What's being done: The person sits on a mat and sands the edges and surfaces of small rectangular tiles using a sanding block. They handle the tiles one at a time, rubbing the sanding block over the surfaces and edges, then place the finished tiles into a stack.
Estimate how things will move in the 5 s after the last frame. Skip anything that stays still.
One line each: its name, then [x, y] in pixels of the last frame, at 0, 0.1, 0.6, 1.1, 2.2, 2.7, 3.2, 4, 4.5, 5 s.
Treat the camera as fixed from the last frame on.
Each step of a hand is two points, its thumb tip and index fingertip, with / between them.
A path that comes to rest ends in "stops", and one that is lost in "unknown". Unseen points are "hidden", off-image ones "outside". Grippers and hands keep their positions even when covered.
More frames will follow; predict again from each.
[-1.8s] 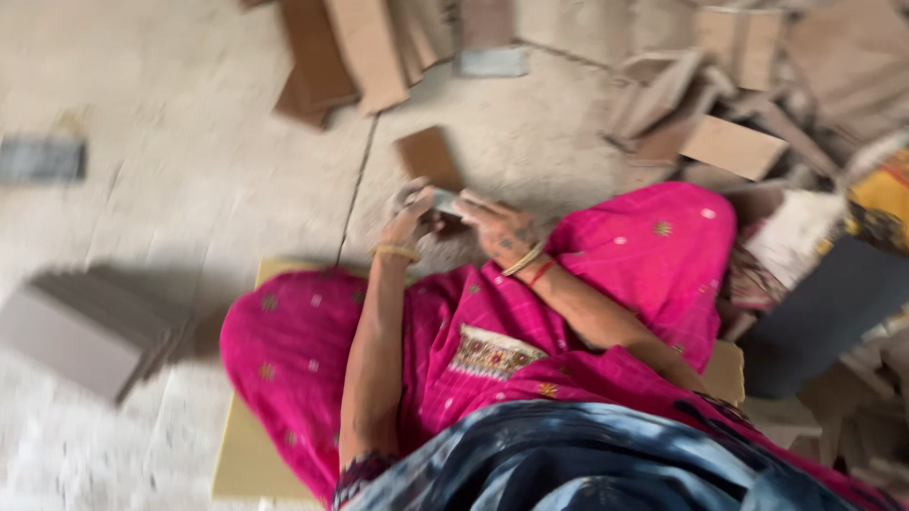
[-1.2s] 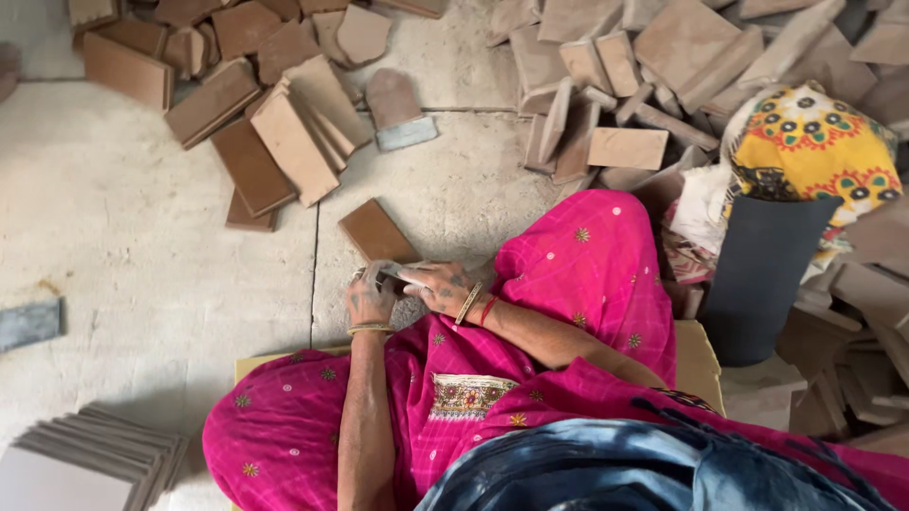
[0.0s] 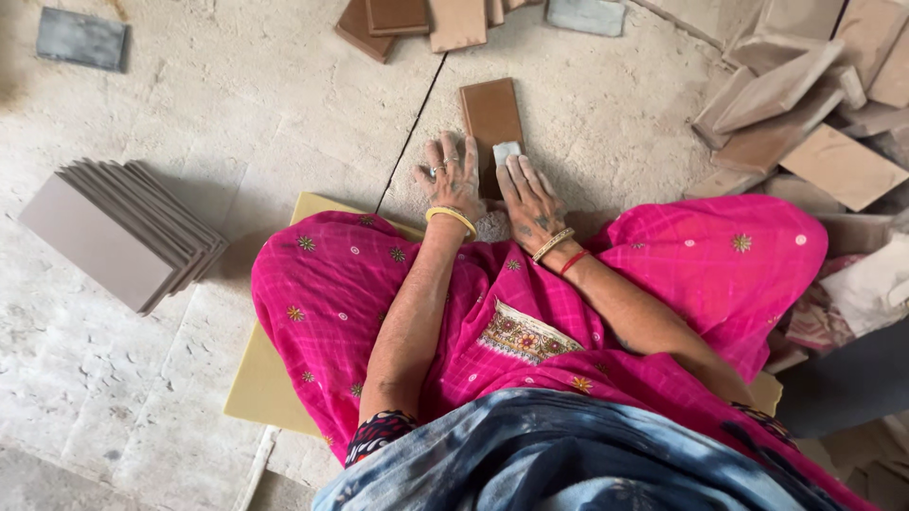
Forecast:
grey sanding block: [510, 165] [507, 159] [506, 161] [492, 84] [501, 86] [508, 97] [531, 177] [502, 264] [526, 193] [511, 88]
left hand: [481, 207]/[468, 136] [473, 199]/[467, 134] [488, 197]/[459, 122] [481, 193]/[464, 112] [482, 190]/[463, 113] [493, 165]/[476, 110] outside unknown
right hand: [509, 201]/[503, 167] [508, 195]/[496, 158] [515, 193]/[496, 156] [484, 125]/[485, 90] [487, 117]/[493, 78] [492, 135]/[496, 89] [510, 198]/[512, 149] [475, 276]/[471, 231] [518, 222]/[516, 185] [499, 126]/[503, 87]

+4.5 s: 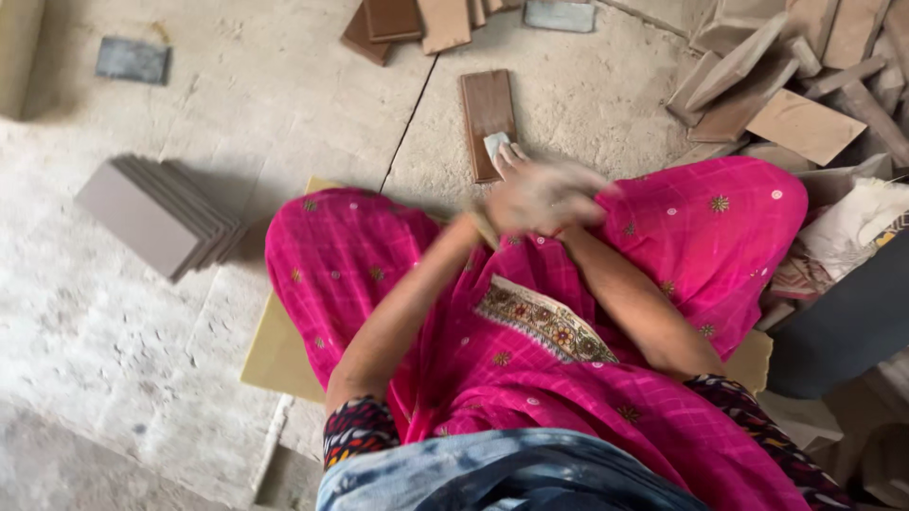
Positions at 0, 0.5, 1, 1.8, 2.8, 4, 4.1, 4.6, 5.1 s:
grey sanding block: [501, 152] [487, 67] [480, 51] [466, 45] [482, 50] [453, 122] [452, 107] [472, 71] [487, 73]
left hand: [581, 233]/[605, 203] [468, 162]/[460, 99] [468, 165]/[453, 96] [459, 152]/[453, 102] [446, 134]/[442, 96] [367, 59]/[367, 60] [384, 60]/[383, 60] [409, 76]/[407, 71] [425, 85]/[418, 69]
right hand: [497, 180]/[492, 145] [478, 101]/[480, 67] [472, 95]/[476, 61] [455, 84]/[451, 49] [484, 90]/[477, 59] [459, 142]/[445, 114] [465, 125]/[449, 99] [483, 104]/[470, 78] [467, 114]/[485, 93]

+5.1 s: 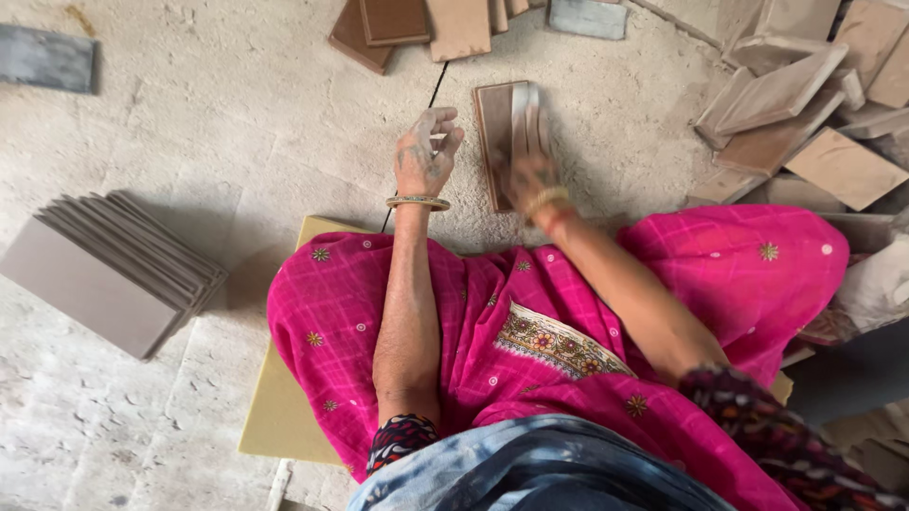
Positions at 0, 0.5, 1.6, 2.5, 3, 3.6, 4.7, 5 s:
grey sanding block: [525, 108] [527, 88] [490, 133] [527, 98] [527, 92] [541, 195] [536, 124] [536, 118]
brown rectangular tile: [508, 146] [508, 146] [508, 146] [508, 146] [508, 146] [534, 155] [519, 186] [526, 178]
left hand: [460, 131]/[452, 111] [457, 129]/[448, 109] [448, 126]/[441, 108] [452, 128]/[441, 111] [458, 130]/[449, 111] [521, 157]/[581, 124] [530, 234]/[490, 170] [533, 225]/[493, 153]
right hand: [501, 156]/[520, 129] [495, 144]/[522, 97] [499, 184]/[487, 124] [497, 140]/[521, 84] [498, 144]/[521, 87] [548, 230]/[541, 193] [520, 186]/[538, 134] [525, 175]/[537, 128]

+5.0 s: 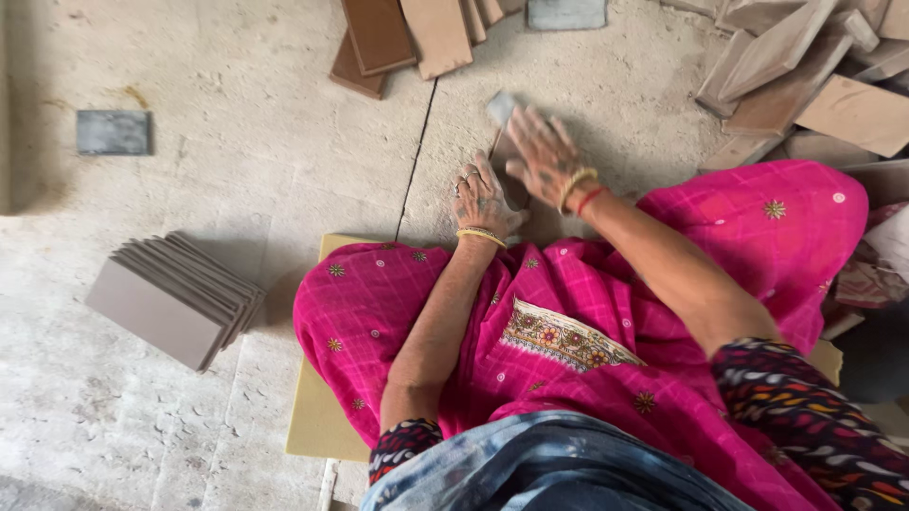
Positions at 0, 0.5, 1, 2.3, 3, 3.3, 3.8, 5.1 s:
grey sanding block: [508, 115] [483, 166] [472, 165] [485, 102] [455, 179] [462, 123] [473, 136] [477, 148]
brown rectangular tile: [517, 173] [497, 160] stops
left hand: [524, 216]/[474, 154] [515, 220]/[459, 170] [388, 153]/[348, 130] [343, 142]/[323, 130] [344, 147]/[327, 134] [358, 142]/[342, 131] [367, 141]/[349, 128] [418, 152]/[425, 128]
right hand: [507, 169]/[512, 123] [505, 210]/[492, 169] [473, 207]/[467, 154] [465, 161]/[489, 107] [479, 210]/[460, 169] [466, 189]/[468, 145] [450, 183]/[467, 128] [470, 197]/[473, 142]

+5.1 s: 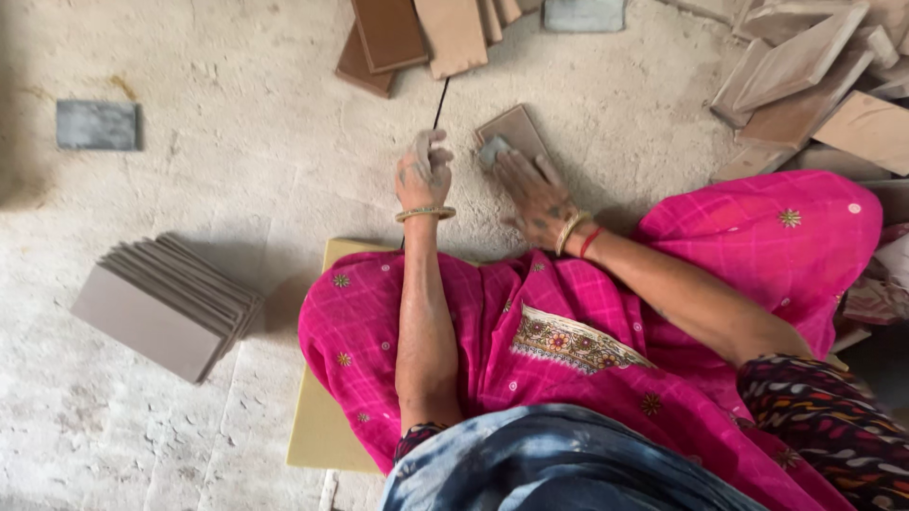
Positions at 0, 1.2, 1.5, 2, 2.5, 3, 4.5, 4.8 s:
grey sanding block: [498, 158] [542, 180] [509, 168] [499, 184] [482, 187] [514, 185] [557, 171] [563, 163]
brown rectangular tile: [524, 160] [510, 174] [515, 191] [493, 178] [492, 182] [493, 183] [482, 186] [492, 191]
left hand: [435, 159]/[444, 134] [498, 122]/[477, 119] [443, 132]/[493, 143] [409, 141]/[473, 136] [424, 147]/[482, 144] [439, 152]/[481, 148] [492, 175]/[484, 169] [496, 226]/[485, 195]
right hand: [489, 208]/[494, 151] [512, 232]/[537, 184] [493, 240]/[505, 176] [477, 249]/[494, 182] [473, 254]/[483, 199] [496, 246]/[510, 179] [530, 212]/[551, 167] [560, 192]/[562, 166]

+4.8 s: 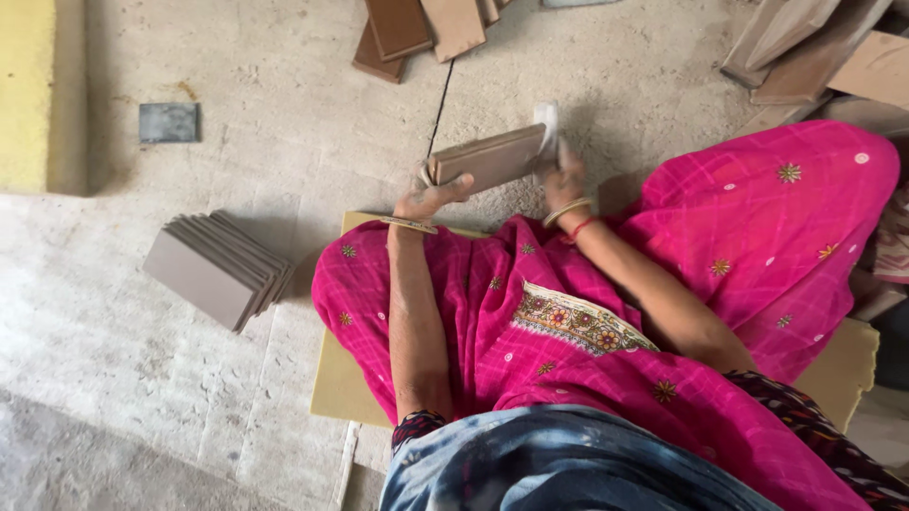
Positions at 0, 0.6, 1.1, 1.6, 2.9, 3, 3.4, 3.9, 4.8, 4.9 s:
grey sanding block: [547, 125] [486, 136] [507, 148] [456, 157] [477, 160] [419, 174] [501, 154] [445, 164] [542, 134] [487, 165]
brown rectangular tile: [489, 160] [476, 168] [475, 173] [471, 170] [478, 173] [481, 173] [475, 171] [489, 166] [511, 175] [512, 179]
left hand: [472, 179]/[466, 155] [470, 188]/[468, 162] [465, 194]/[462, 162] [463, 192]/[461, 172] [466, 192]/[463, 167] [466, 188]/[463, 166] [464, 192]/[460, 170] [467, 186]/[466, 169] [505, 225]/[500, 164] [510, 206]/[508, 171]
right hand: [544, 152]/[547, 129] [514, 158]/[494, 145] [539, 165]/[520, 152] [473, 164]/[460, 147] [500, 164]/[477, 150] [458, 176]/[432, 165] [528, 161]/[495, 144] [472, 163]/[448, 148] [553, 150]/[540, 120] [526, 171]/[503, 145]

